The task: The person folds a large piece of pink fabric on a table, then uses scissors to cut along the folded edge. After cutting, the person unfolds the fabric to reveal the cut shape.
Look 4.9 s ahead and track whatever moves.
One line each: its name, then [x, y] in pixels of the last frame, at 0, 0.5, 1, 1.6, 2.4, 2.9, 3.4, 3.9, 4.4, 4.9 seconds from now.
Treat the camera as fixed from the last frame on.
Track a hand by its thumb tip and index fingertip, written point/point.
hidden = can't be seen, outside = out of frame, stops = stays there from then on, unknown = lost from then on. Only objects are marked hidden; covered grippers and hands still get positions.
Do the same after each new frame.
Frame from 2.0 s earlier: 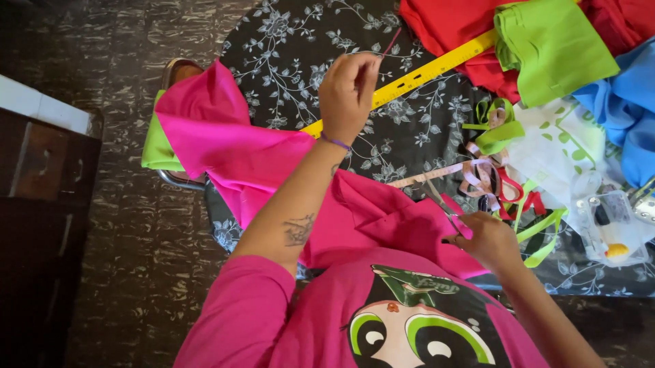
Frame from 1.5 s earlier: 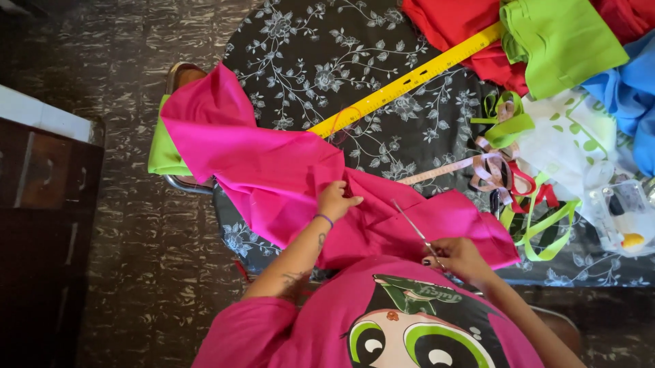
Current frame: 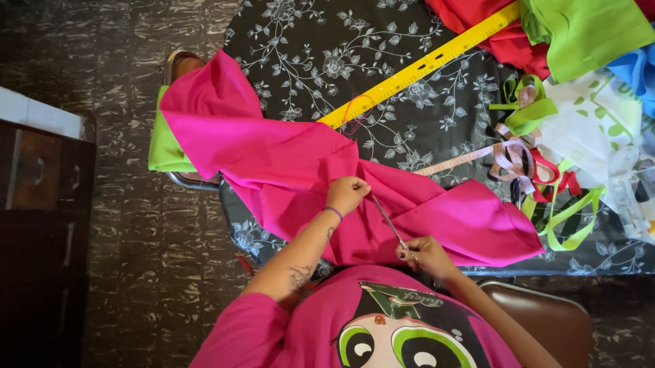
left hand: [368, 186]/[366, 183] [364, 198]/[365, 197] [365, 190]/[361, 185] [363, 196]/[363, 196] [365, 199]/[364, 190] [375, 209]/[374, 203] [375, 209]/[374, 207] [373, 209]/[373, 208] [374, 196]/[367, 182] [372, 195]/[371, 193]
right hand: [396, 255]/[397, 253] [388, 246]/[389, 244] [395, 265]/[399, 263] [390, 257]/[393, 258] [394, 264]/[399, 264] [399, 266]/[404, 268] [392, 256]/[397, 258] [389, 251]/[395, 253] [398, 263]/[405, 268] [394, 257]/[402, 263]

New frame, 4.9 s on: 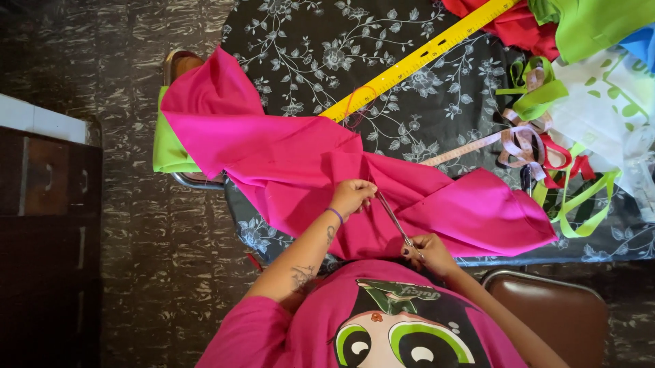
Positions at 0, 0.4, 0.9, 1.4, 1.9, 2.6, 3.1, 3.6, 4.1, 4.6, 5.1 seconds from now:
large pink fabric: [325, 176] [326, 177] [325, 177] [333, 174] [352, 175] [409, 91] [377, 82] [389, 107] [387, 105] [395, 104] [390, 141]
metal scissors: [398, 224] [393, 214] [391, 210] [520, 178] [541, 159] [654, 147] [647, 97] outside [439, 206] [507, 218] outside
left hand: [374, 189]/[373, 188] [374, 192]/[374, 190] [368, 193]/[368, 190] [347, 195]/[333, 189] [351, 166]/[336, 177] [417, 0]/outside [507, 143]/[522, 101] [357, 165]/[336, 160] [359, 164]/[362, 156] [365, 136]/[365, 138] [312, 124]/[319, 123]
right hand: [398, 251]/[407, 257] [392, 240]/[397, 241] [390, 238]/[397, 237] [486, 207]/[509, 192] [521, 193]/[536, 188] [574, 173]/[599, 181] [550, 127]/[583, 136] [615, 121]/[642, 129] [420, 226]/[436, 225] [460, 239]/[471, 237] [642, 338]/outside

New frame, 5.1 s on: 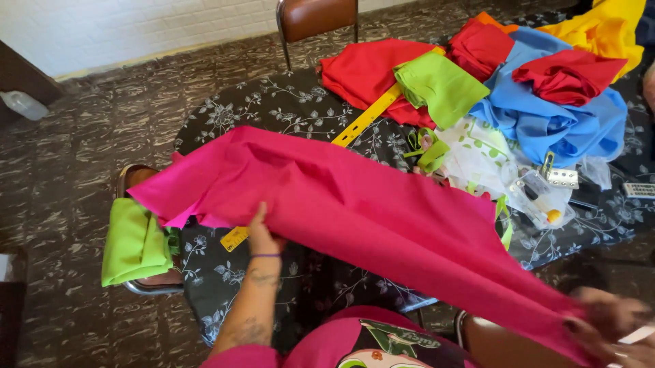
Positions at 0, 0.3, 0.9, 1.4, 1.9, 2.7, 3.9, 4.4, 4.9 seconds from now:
large pink fabric: [333, 204] [336, 208] [304, 165] [305, 201] [311, 204] [310, 213] stops
metal scissors: [635, 336] [623, 227] [572, 132] [449, 228] [450, 243] [445, 179] hidden [552, 121] [417, 179]
pale pink measuring tape: [426, 185] [426, 185] [426, 185] [426, 185] [426, 185] [435, 185] [403, 177] [394, 159] [285, 230]
left hand: [264, 202]/[270, 201] [218, 173]/[221, 173] [101, 198]/[113, 184] [208, 264]/[202, 268] [209, 277]/[200, 283] [309, 265]/[293, 262] [273, 175]/[286, 174] [190, 178]/[220, 166] outside/[2, 152]
right hand: [569, 318]/[581, 320] [588, 229]/[593, 218] [502, 156]/[537, 160] [429, 252]/[436, 250] [433, 269]/[446, 271] [452, 200]/[455, 200] [493, 169]/[502, 161] [533, 132]/[538, 133] [413, 213]/[422, 203]

